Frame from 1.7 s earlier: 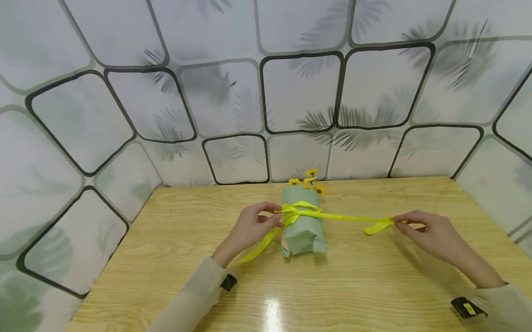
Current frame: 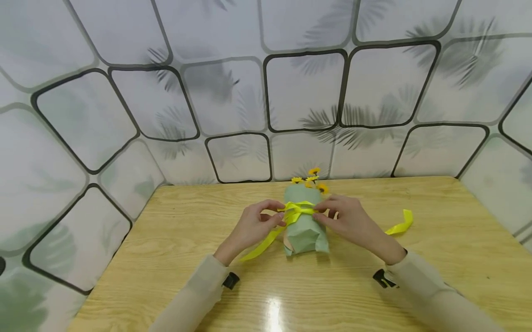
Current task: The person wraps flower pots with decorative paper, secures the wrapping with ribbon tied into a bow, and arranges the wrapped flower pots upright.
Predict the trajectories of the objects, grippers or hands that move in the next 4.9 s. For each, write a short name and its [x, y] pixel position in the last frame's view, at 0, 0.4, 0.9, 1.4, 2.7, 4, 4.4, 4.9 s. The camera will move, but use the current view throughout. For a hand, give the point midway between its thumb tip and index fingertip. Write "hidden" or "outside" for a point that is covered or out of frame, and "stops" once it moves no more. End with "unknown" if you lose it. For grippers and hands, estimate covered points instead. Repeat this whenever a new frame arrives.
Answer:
left hand: [285, 212] [284, 212] [284, 208] [294, 202] [304, 213] [302, 214] [295, 213] [298, 208]
right hand: [314, 216] [319, 218] [318, 215] [311, 206] [309, 208] [311, 208] [317, 202] [313, 200]

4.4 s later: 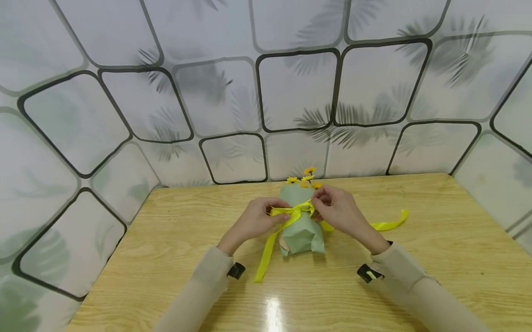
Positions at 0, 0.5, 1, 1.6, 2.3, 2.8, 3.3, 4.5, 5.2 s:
left hand: [291, 213] [293, 208] [291, 213] [277, 215] [280, 191] [282, 194] [288, 194] [286, 202] [280, 206]
right hand: [312, 201] [308, 200] [310, 199] [323, 203] [311, 189] [315, 187] [314, 204] [334, 203] [337, 206]

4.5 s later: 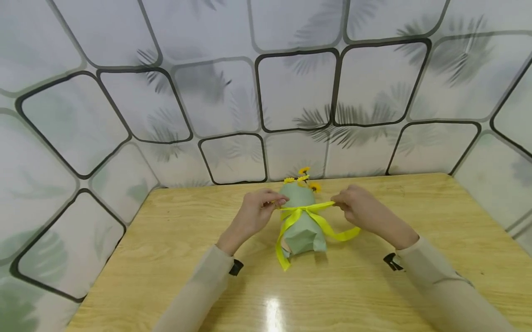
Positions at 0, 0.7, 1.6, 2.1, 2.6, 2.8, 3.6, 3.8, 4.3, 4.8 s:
yellow flower pot wrapped in green paper: [301, 218] [297, 219] [297, 219] [296, 220] [298, 220] [301, 218] [301, 217] [302, 218] [301, 215] [301, 199]
left hand: [285, 202] [280, 206] [281, 209] [267, 202] [287, 218] [289, 214] [277, 219] [284, 218] [287, 217] [289, 210]
right hand: [334, 203] [337, 207] [339, 210] [329, 186] [321, 217] [325, 218] [325, 217] [320, 221] [316, 218] [312, 204]

